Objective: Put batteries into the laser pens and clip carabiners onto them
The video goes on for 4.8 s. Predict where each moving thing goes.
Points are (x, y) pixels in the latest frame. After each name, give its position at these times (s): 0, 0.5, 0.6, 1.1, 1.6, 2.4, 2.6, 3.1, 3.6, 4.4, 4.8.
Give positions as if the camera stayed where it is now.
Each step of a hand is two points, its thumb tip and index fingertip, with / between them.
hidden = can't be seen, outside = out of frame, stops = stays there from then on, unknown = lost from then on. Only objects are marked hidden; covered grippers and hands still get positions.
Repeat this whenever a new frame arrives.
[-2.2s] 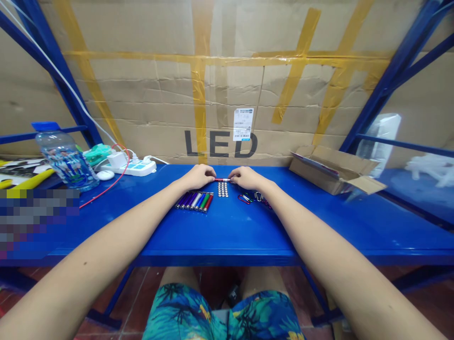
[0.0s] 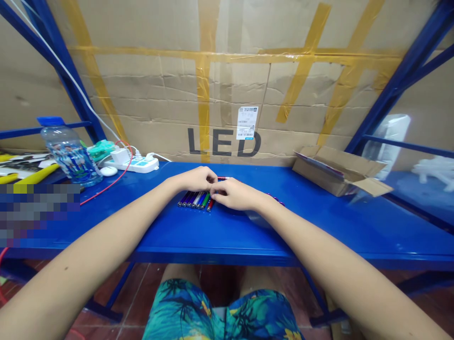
red laser pen: (211, 203) (214, 207) (213, 206) (216, 199) (243, 182) (239, 183) (239, 183) (235, 187) stops
silver button battery: hidden hidden hidden hidden hidden hidden hidden hidden (221, 199) (222, 199) (224, 190)
left hand: (213, 190)/(214, 192) (212, 186)/(213, 189) (212, 186)/(212, 189) (213, 186)/(212, 188) (219, 187)/(222, 189) (224, 196)/(230, 201) (221, 196)/(229, 200) (221, 197)/(224, 199) (217, 192)/(220, 196) (219, 194)/(223, 199) (218, 200)/(219, 202)
right hand: (215, 196)/(212, 201) (212, 201)/(220, 207) (211, 200)/(220, 205) (216, 207)/(218, 201) (247, 187)/(241, 185) (242, 189)/(241, 186) (242, 190)/(242, 187) (240, 195)/(237, 193) (240, 195)/(240, 193) (241, 196)/(240, 194) (239, 197)/(235, 196)

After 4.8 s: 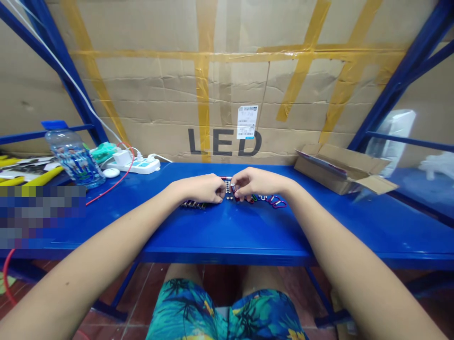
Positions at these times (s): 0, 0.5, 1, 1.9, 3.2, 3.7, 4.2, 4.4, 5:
red laser pen: (235, 188) (233, 183) (234, 179) (238, 179) (237, 179) (237, 180) (235, 181) (235, 181) (227, 175)
silver button battery: (224, 189) (227, 178) (233, 172) hidden hidden hidden hidden hidden hidden
silver button battery: (228, 198) (228, 198) (228, 198) (228, 198) (234, 176) hidden hidden hidden hidden
silver button battery: (232, 198) (232, 198) (232, 198) (232, 198) (232, 198) (232, 199) (233, 178) hidden hidden
left hand: (218, 199)/(220, 202) (222, 183)/(222, 185) (232, 172)/(234, 173) (225, 196)/(228, 199) (229, 182)/(232, 184) (228, 200)/(228, 203) (230, 178)/(231, 180) (231, 181)/(234, 184) (227, 175)/(225, 177)
right hand: (239, 197)/(236, 195) (236, 189)/(230, 187) (235, 184)/(232, 184) (243, 179)/(234, 179) (243, 182)/(234, 181) (242, 183)/(235, 182) (238, 187)/(233, 188) (237, 188)/(234, 190) (228, 178)/(225, 181)

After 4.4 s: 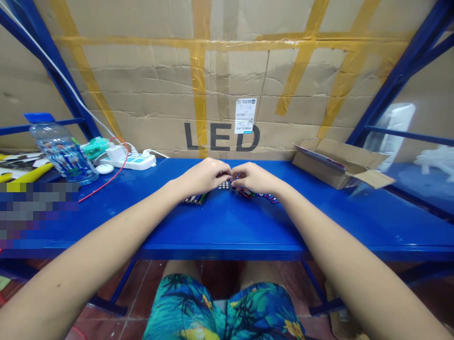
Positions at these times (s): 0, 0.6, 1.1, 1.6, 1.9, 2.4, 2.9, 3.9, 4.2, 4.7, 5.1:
red laser pen: (233, 177) (224, 170) (207, 155) (214, 158) (218, 164) (222, 168) stops
laser pen end cap: hidden hidden (211, 182) (227, 158) (226, 159) (227, 166) stops
left hand: (229, 176)/(232, 179) (225, 170)/(223, 173) (208, 146)/(206, 147) (218, 158)/(217, 156) (223, 163)/(222, 161) (223, 164)/(225, 170) (228, 172)/(227, 173) (227, 170)/(227, 173) (227, 169)/(227, 173) (226, 167)/(226, 175) (227, 169)/(226, 170)
right hand: (235, 184)/(232, 186) (225, 173)/(223, 177) (212, 182)/(210, 185) (230, 158)/(228, 160) (230, 159)/(227, 161) (234, 166)/(230, 172) (233, 171)/(235, 178) (232, 169)/(236, 176) stops

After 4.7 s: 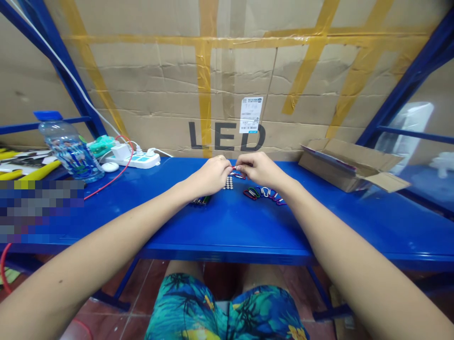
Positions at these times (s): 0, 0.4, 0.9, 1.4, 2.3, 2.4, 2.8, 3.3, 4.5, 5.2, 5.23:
red laser pen: (231, 169) (228, 168) (230, 169) (230, 166) (230, 167) (230, 166) (230, 164) (232, 166) (224, 157) (226, 165) (226, 165)
red carabiner: (249, 195) (249, 195) (249, 195) (249, 195) (249, 195) (249, 195) (249, 195) (249, 195) (242, 197) (233, 172) (233, 171)
laser pen end cap: (234, 168) (234, 168) (234, 168) (234, 165) (235, 167) (235, 166) (235, 164) (236, 167) (230, 156) (229, 165) (229, 165)
left hand: (231, 167)/(230, 175) (231, 169)/(230, 171) (230, 168)/(230, 174) (230, 163)/(230, 172) (229, 166)/(230, 171) (229, 165)/(231, 170) (231, 162)/(234, 166) (234, 167)/(235, 171) (227, 158)/(228, 159) (225, 169)/(230, 170) (224, 169)/(230, 170)
right hand: (239, 168)/(240, 174) (238, 168)/(241, 174) (239, 167)/(240, 174) (238, 166)/(239, 172) (236, 168)/(241, 173) (236, 168)/(243, 171) (237, 165)/(240, 171) (236, 168)/(242, 172) (240, 192)/(245, 194) (232, 169)/(235, 176) (232, 169)/(235, 177)

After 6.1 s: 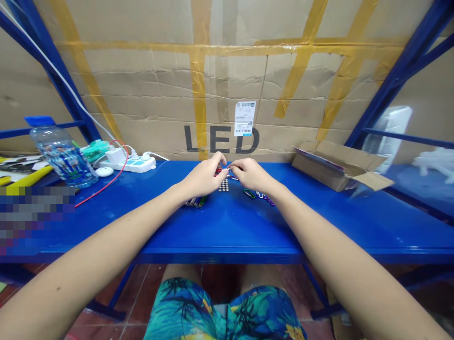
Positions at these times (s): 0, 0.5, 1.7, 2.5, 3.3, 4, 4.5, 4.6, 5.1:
red laser pen: (222, 169) (221, 170) (224, 168) (230, 167) (234, 169) (232, 170) (233, 169) (233, 168) (237, 167)
left hand: (227, 170)/(226, 168) (225, 171)/(224, 171) (226, 169)/(228, 168) (195, 131)/(220, 146) (194, 139)/(217, 158) (191, 139)/(216, 158) stops

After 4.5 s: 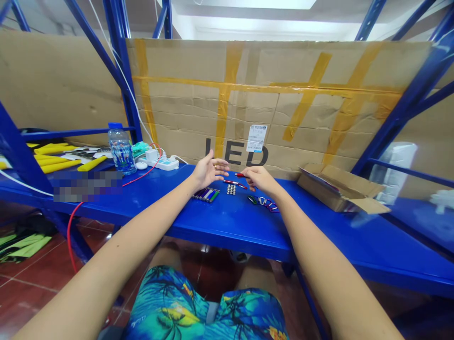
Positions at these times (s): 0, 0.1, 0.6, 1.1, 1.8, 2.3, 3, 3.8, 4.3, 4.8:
red laser pen: (241, 175) (241, 174) (244, 174) (243, 173) (243, 173) (231, 179) (230, 180) (231, 180) (231, 180) hidden
left hand: (212, 147)/(227, 164) (212, 147)/(228, 164) (211, 147)/(227, 164) (211, 147)/(226, 162) (206, 147)/(213, 160) (200, 160)/(205, 168) (202, 162)/(207, 171) (204, 162)/(208, 172) (207, 163)/(209, 172) (218, 187)/(219, 188)
right hand: (242, 174)/(240, 178) (243, 173)/(240, 176) (246, 171)/(244, 176) (245, 172)/(240, 176) (245, 176)/(241, 174) (232, 178)/(231, 178) (234, 179)/(229, 178) (232, 180)/(228, 179) (232, 180)/(229, 178) (224, 188)/(217, 190)

